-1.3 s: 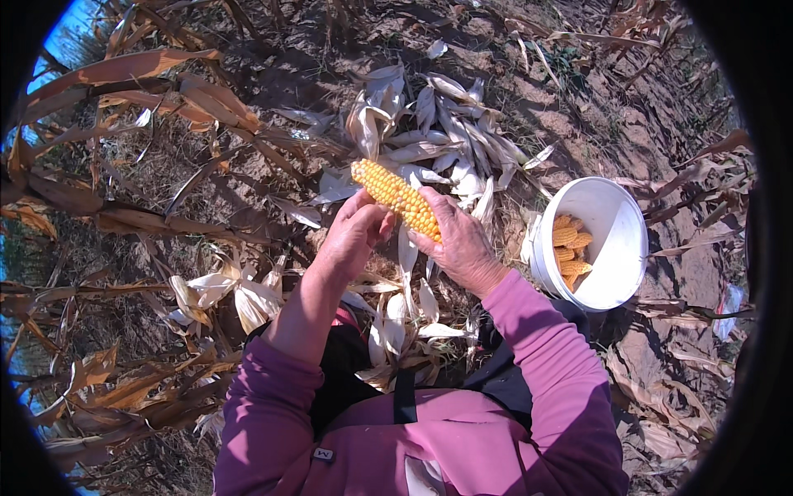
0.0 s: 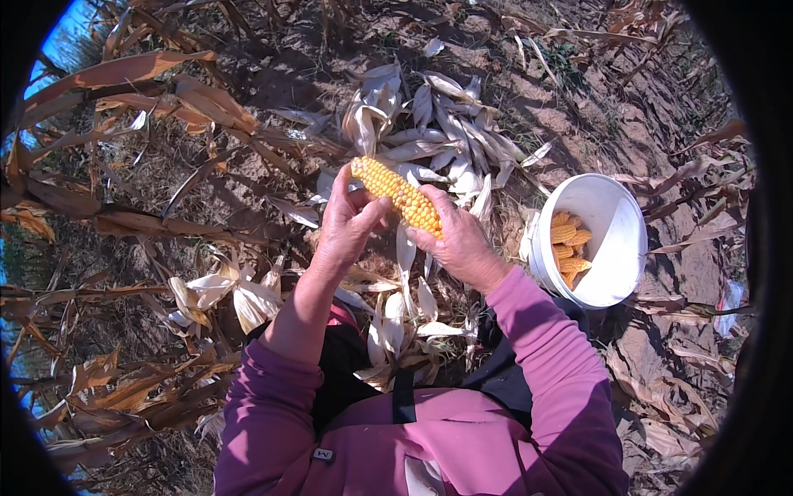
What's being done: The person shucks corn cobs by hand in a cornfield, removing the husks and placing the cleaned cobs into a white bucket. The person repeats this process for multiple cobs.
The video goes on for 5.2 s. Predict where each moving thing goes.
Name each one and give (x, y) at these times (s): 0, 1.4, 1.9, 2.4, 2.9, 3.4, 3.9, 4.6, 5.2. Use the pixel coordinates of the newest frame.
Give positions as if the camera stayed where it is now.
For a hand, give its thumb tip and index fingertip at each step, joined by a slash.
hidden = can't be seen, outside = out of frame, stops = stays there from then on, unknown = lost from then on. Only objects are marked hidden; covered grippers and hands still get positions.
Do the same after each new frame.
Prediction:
long yellow corn cob: (398, 196) (403, 188) (387, 204) (394, 215) (395, 223) (400, 223) (400, 228) (379, 212) (445, 174)
left hand: (384, 200)/(361, 166) (369, 194)/(351, 164) (371, 192)/(382, 186) (398, 205)/(399, 194) (401, 211)/(401, 205) (404, 216)/(410, 203) (413, 232)/(404, 215) (375, 188)/(380, 194) (355, 177)/(382, 186)
right hand: (410, 233)/(426, 187) (414, 226)/(426, 179) (410, 220)/(413, 200) (417, 222)/(421, 213) (419, 224)/(422, 217) (424, 212)/(427, 205) (419, 213)/(425, 208) (401, 248)/(408, 209) (468, 200)/(446, 194)

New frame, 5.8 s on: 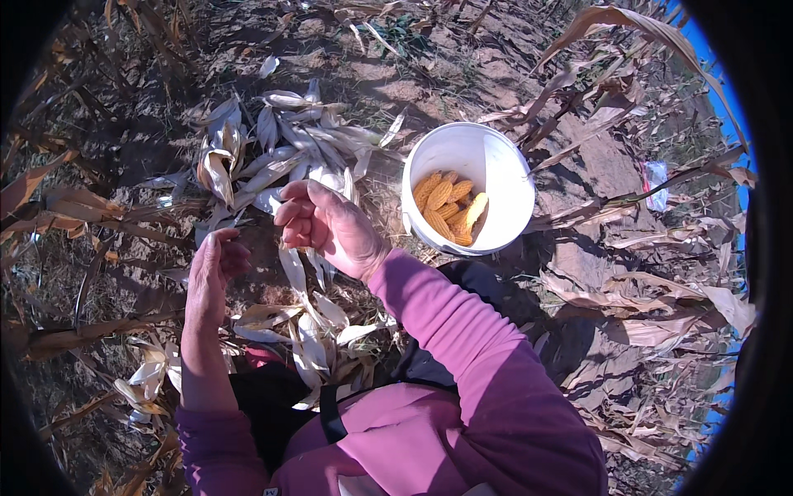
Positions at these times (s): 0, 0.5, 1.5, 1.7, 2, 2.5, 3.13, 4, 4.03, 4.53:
short yellow corn cob: (309, 243) (309, 243) (309, 243) (309, 243) (325, 248) (241, 240) (221, 285) (208, 258) (210, 256) (215, 254)
pale dry corn husk: (323, 242) (323, 242) (323, 242) (323, 242) (333, 235) (270, 266) (275, 299) (283, 272) stops
left hand: (211, 234)/(235, 232) (226, 236)/(250, 236) (201, 284)/(214, 268) (193, 306)/(205, 288) (189, 308)/(205, 297) (201, 272)/(212, 262) (234, 262)/(245, 266) (212, 261)/(219, 239) (213, 261)/(220, 239) (230, 261)/(235, 242)
right hand: (323, 182)/(291, 197) (588, 388)/(526, 465) (310, 241)/(311, 240) (309, 244)/(310, 244) (330, 250)/(330, 244) (257, 225)/(259, 237) (243, 268)/(260, 259) (248, 246)/(247, 242) (248, 252)/(246, 241) (250, 264)/(244, 233)

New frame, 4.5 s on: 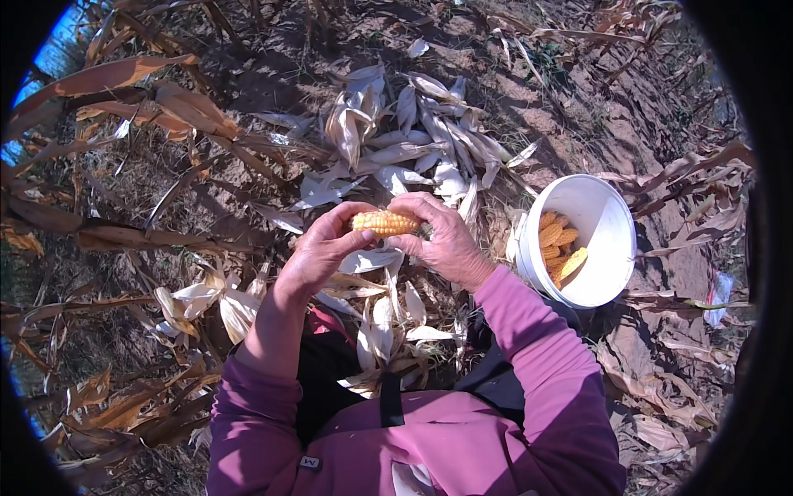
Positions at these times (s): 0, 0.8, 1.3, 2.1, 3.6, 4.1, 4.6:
left hand: (372, 229)/(379, 211) (371, 239)/(373, 207) (387, 240)/(386, 218) (342, 212)/(341, 199) (380, 248)/(379, 218) (384, 242)/(381, 215) (376, 229)/(378, 218)
right hand: (392, 240)/(396, 207) (429, 199)/(435, 194) (392, 250)/(395, 216) (406, 245)/(399, 208) (403, 238)/(398, 214) (397, 244)/(402, 222) (392, 243)/(399, 220)

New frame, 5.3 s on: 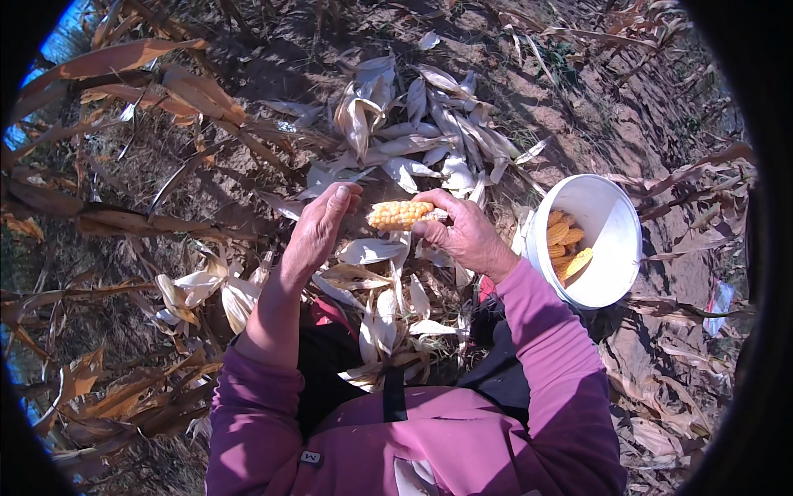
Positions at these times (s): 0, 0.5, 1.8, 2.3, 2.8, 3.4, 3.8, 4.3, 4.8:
short yellow corn cob: (401, 215) (392, 219) (391, 219) (385, 218) (379, 221) (379, 221) (391, 220) (402, 219) (399, 224)
left hand: (346, 190)/(359, 196) (390, 233)/(387, 206) (391, 231)/(395, 205) (384, 220)/(382, 208) (378, 217)/(378, 211) (370, 217)/(377, 205) (385, 233)/(390, 202) (391, 231)/(391, 205) (368, 209)/(368, 209)
right hand: (414, 228)/(415, 204) (403, 230)/(403, 202) (400, 235)/(401, 213) (415, 210)/(421, 205) (404, 226)/(405, 224) (428, 205)/(435, 201) (420, 208)/(415, 197) (405, 229)/(407, 212) (405, 231)/(404, 215)

